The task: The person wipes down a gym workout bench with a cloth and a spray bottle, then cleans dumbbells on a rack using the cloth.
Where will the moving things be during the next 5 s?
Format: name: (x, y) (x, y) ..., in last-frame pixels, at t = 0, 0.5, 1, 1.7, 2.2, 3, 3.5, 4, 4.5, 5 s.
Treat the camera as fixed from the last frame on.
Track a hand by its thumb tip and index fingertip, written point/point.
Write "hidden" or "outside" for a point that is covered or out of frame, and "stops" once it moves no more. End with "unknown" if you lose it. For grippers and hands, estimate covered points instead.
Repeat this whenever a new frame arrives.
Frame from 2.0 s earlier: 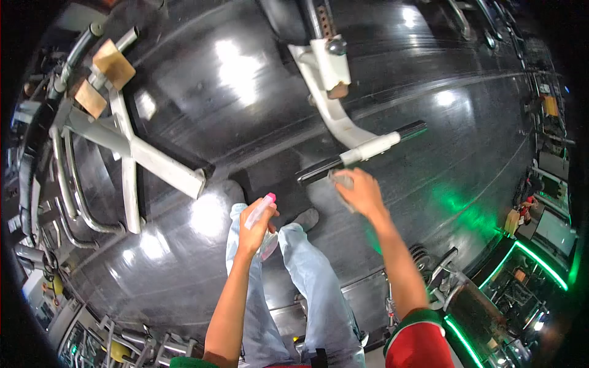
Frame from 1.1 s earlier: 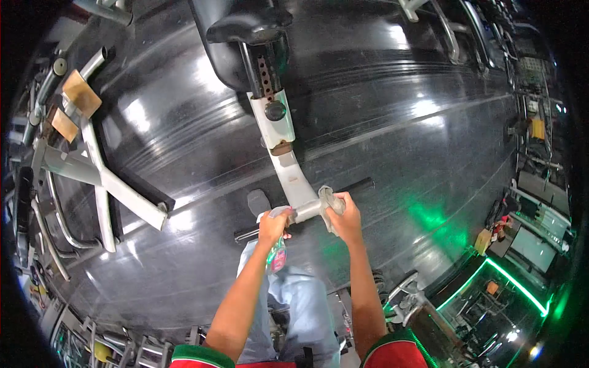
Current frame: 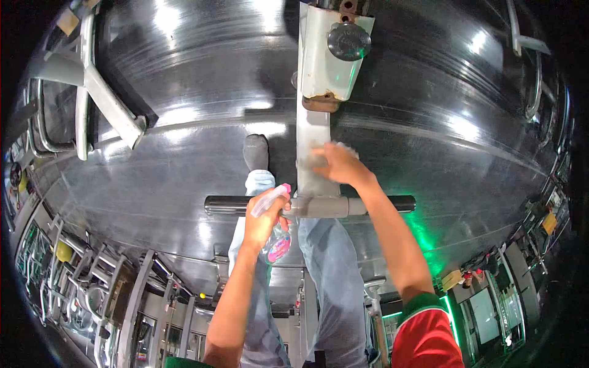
gray cleaning cloth: (324, 156) (312, 141) (324, 144) (316, 174) (328, 188) outside hidden hidden hidden hidden
right hand: (319, 167)/(312, 152) (297, 149)/(296, 140) (327, 154)/(329, 138) (315, 183)/(309, 169) (312, 204)/(310, 189) outside unknown

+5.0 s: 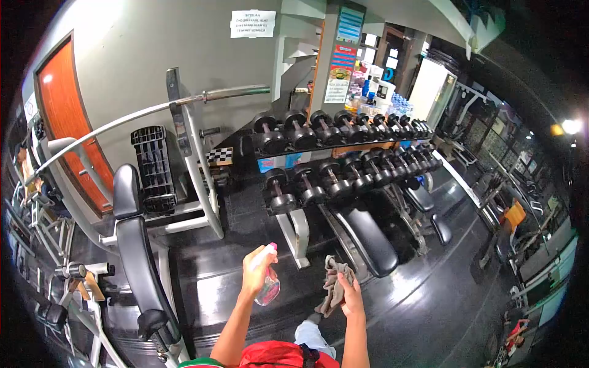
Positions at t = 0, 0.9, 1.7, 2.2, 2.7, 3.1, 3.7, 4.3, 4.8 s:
clear spray bottle with pink nozzle: (268, 278) (279, 159) (264, 147) (269, 150) (275, 151) (276, 152) (271, 153) (264, 154) (258, 155)
gray cleaning cloth: (334, 283) (307, 155) (289, 136) (285, 138) (282, 137) (283, 157) (279, 134) (274, 132) (264, 157)
left hand: (274, 252)/(275, 258) (279, 145)/(280, 151) (268, 136)/(269, 140) (269, 140)/(265, 143) (272, 142)/(268, 144) (273, 143)/(263, 142) (269, 144)/(263, 143) (259, 145)/(259, 148) (255, 146)/(256, 150)
right hand: (340, 274)/(338, 268) (309, 150)/(308, 148) (288, 135)/(290, 132) (284, 141)/(285, 137) (282, 139)/(283, 136) (287, 147)/(281, 152) (280, 138)/(279, 130) (277, 136)/(272, 131) (254, 162)/(249, 161)

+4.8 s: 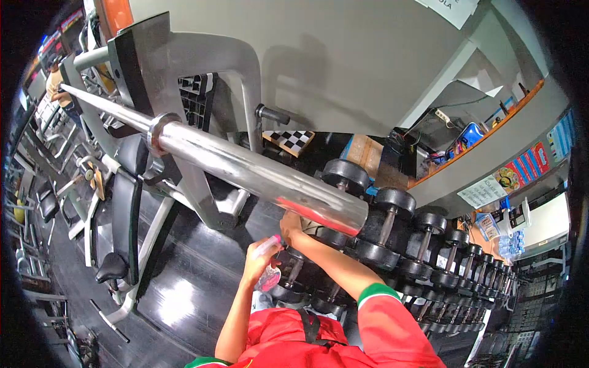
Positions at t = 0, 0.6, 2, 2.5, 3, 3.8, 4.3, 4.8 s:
clear spray bottle with pink nozzle: (269, 267) (252, 266) (262, 249) (268, 258) (271, 255) (311, 209) (316, 202) (311, 199)
gray cleaning cloth: (308, 225) (319, 226) (295, 247) (321, 252) (326, 256) (375, 226) (362, 221) (349, 229)
left hand: (277, 245)/(279, 246) (261, 246)/(265, 247) (274, 231)/(276, 232) (283, 241)/(282, 243) (286, 238)/(287, 238) (341, 208)/(325, 217) (349, 212)/(330, 217) (335, 206)/(322, 212)
right hand: (288, 224)/(285, 215) (292, 221)/(294, 216) (313, 244)/(313, 245) (336, 251)/(336, 250) (342, 252)/(337, 245) (372, 213)/(368, 215) (355, 215)/(356, 218) (346, 230)/(342, 225)

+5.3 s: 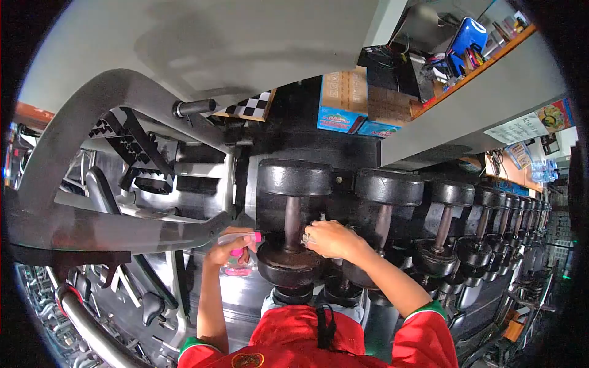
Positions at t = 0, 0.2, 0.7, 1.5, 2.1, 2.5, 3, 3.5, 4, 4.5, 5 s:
clear spray bottle with pink nozzle: (237, 255) (241, 255) (244, 255) (236, 254) (240, 242) (255, 229) (250, 243) (247, 238) (245, 231) (243, 226) (246, 226)
gray cleaning cloth: (310, 237) (317, 249) (302, 252) (300, 236) (297, 251) (326, 226) (299, 234) (300, 241) (302, 232) (297, 241) (309, 231)
left hand: (250, 239)/(251, 251) (250, 238)/(255, 249) (250, 237)/(257, 249) (230, 236)/(242, 246) (256, 225)/(256, 235) (277, 222)/(269, 227) (271, 241)/(261, 240) (269, 236)/(261, 239) (261, 226)/(256, 230) (260, 222)/(253, 227) (264, 225)/(257, 229)
right hand: (309, 245)/(311, 237) (315, 257)/(312, 246) (304, 263)/(299, 252) (261, 240)/(262, 241) (303, 262)/(296, 249) (330, 238)/(326, 217) (301, 241)/(292, 224) (298, 252)/(290, 240) (291, 245)/(283, 235) (298, 252)/(293, 239) (308, 232)/(316, 219)

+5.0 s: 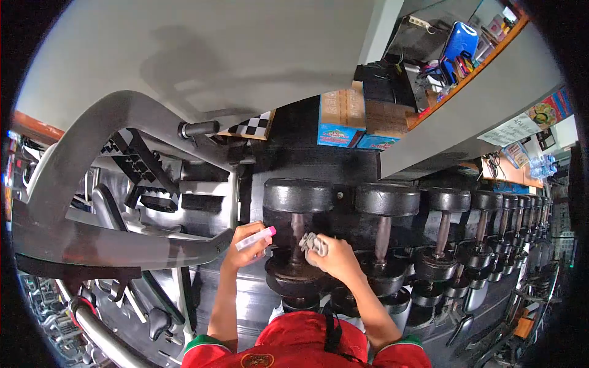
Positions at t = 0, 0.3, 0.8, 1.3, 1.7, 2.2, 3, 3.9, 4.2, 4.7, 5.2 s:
clear spray bottle with pink nozzle: (254, 242) (254, 244) (264, 242) (250, 257) (249, 257) (256, 255) (243, 256) (231, 259) (233, 244) (263, 223) (270, 217)
gray cleaning cloth: (314, 245) (300, 236) (312, 252) (300, 224) (323, 227) (324, 226) (308, 208) (293, 215) (302, 209) (326, 220) (344, 231)
left hand: (271, 240)/(265, 244) (272, 240)/(265, 246) (278, 234)/(269, 235) (262, 248)/(259, 251) (269, 250)/(262, 247) (271, 249)/(268, 245) (255, 248)/(252, 248) (240, 253)/(242, 254) (243, 239)/(246, 240) (281, 219)/(275, 222) (289, 217)/(282, 217)
right hand: (313, 245)/(320, 233) (300, 246)/(297, 229) (310, 263)/(308, 243) (299, 224)/(312, 222) (320, 226)/(334, 221) (319, 218)/(332, 216) (261, 222)/(265, 214) (260, 216)/(262, 207) (296, 230)/(298, 225) (329, 224)/(330, 219) (340, 229)/(353, 214)

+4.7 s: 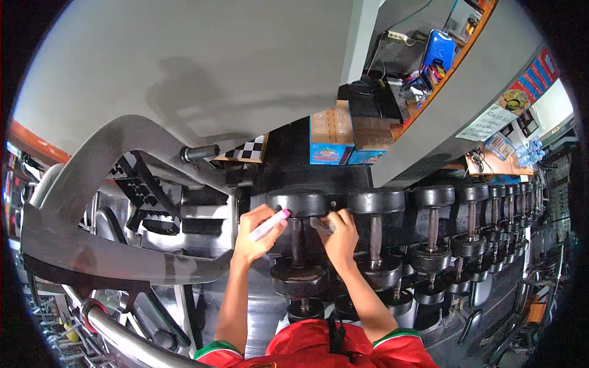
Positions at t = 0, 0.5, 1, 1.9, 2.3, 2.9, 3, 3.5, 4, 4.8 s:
clear spray bottle with pink nozzle: (267, 227) (272, 222) (266, 228) (267, 227) (266, 229) (238, 242) (240, 241) (229, 249) (232, 246) (251, 222)
gray cleaning cloth: (322, 224) (338, 229) (323, 211) (327, 208) (304, 205) (306, 203) (304, 194) (284, 185) (283, 189) (321, 166)
left hand: (282, 222)/(277, 226) (289, 220)/(283, 222) (277, 216)/(279, 221) (270, 213)/(275, 221) (272, 225)/(273, 226) (234, 231)/(241, 237) (234, 231)/(243, 237) (223, 238)/(233, 244) (227, 235)/(236, 241) (259, 210)/(258, 219)
right hand: (325, 228)/(326, 222) (334, 228)/(345, 214) (320, 217)/(321, 201) (324, 211)/(332, 194) (289, 210)/(284, 192) (306, 216)/(296, 201) (282, 216)/(278, 206) (261, 208)/(259, 201) (266, 218)/(263, 209) (311, 170)/(304, 165)

